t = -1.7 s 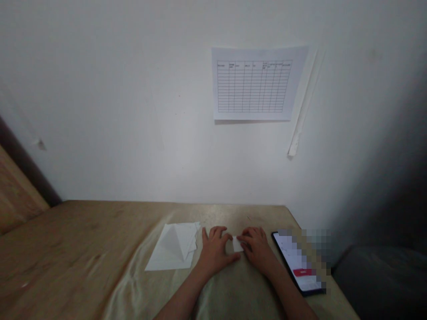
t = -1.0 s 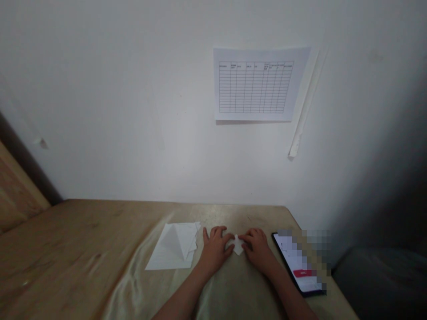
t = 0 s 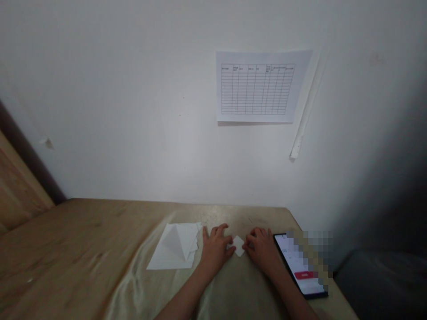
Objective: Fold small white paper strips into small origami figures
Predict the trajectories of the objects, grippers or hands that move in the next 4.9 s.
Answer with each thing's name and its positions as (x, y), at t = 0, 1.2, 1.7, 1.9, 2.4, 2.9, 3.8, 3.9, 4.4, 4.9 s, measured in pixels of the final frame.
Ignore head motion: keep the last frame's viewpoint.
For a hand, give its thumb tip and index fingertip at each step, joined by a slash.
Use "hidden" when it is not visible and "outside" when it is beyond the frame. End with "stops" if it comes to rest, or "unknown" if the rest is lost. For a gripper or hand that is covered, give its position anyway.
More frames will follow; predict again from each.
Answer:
left hand: (233, 249)/(232, 244) (234, 251)/(238, 238) (233, 252)/(232, 247) (233, 252)/(231, 250) (240, 261)/(232, 245) (237, 255)/(235, 250) (235, 252)/(235, 250) (235, 250)/(235, 249) (235, 254)/(235, 251) (238, 260)/(238, 253)
right hand: (246, 246)/(246, 245) (245, 245)/(238, 237) (245, 245)/(247, 246) (245, 245)/(248, 247) (245, 246)/(246, 241) (247, 242)/(247, 242) (248, 244)/(243, 239) (248, 245)/(243, 241) (247, 245)/(244, 246) (246, 245)/(243, 245)

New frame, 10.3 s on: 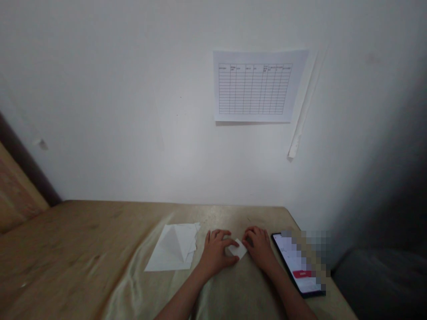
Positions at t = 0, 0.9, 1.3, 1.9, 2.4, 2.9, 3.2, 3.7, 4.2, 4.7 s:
left hand: (236, 263)/(239, 247) (234, 255)/(238, 246) stops
right hand: (245, 241)/(244, 241) (241, 256)/(243, 242) (240, 260)/(243, 243) (243, 253)/(243, 254) (243, 244)/(242, 244) (244, 241)/(242, 240) (243, 244)/(241, 244) (243, 249)/(242, 250) (243, 258)/(241, 256) (244, 252)/(241, 250)

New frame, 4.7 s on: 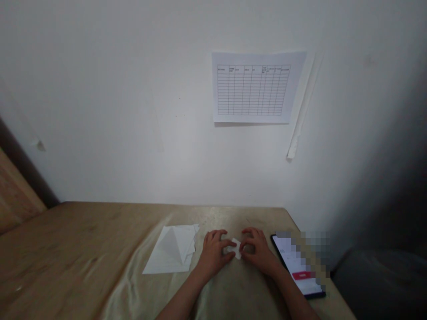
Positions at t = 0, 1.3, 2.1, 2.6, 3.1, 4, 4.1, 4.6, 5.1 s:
left hand: (233, 255)/(236, 246) (231, 253)/(235, 249) (234, 259)/(232, 252) (233, 249)/(232, 249) (230, 248)/(230, 247) (230, 245)/(231, 245) stops
right hand: (243, 253)/(241, 252) (241, 252)/(237, 247) (239, 256)/(237, 256) (239, 256)/(238, 256) (241, 252)/(234, 245) stops

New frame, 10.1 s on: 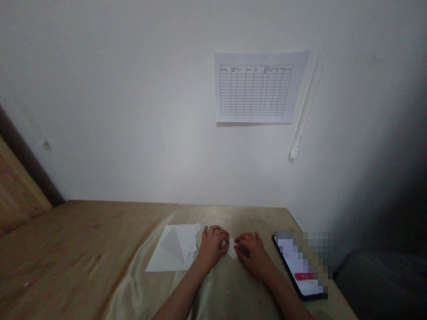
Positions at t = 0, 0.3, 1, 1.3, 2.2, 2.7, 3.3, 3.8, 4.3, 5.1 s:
left hand: (227, 245)/(231, 245) (229, 251)/(230, 246) (234, 262)/(230, 246) (233, 260)/(229, 246) (226, 245)/(229, 246) (226, 244)/(228, 244) (231, 255)/(229, 244) (233, 262)/(229, 244) (231, 250)/(230, 244) (231, 253)/(233, 240)

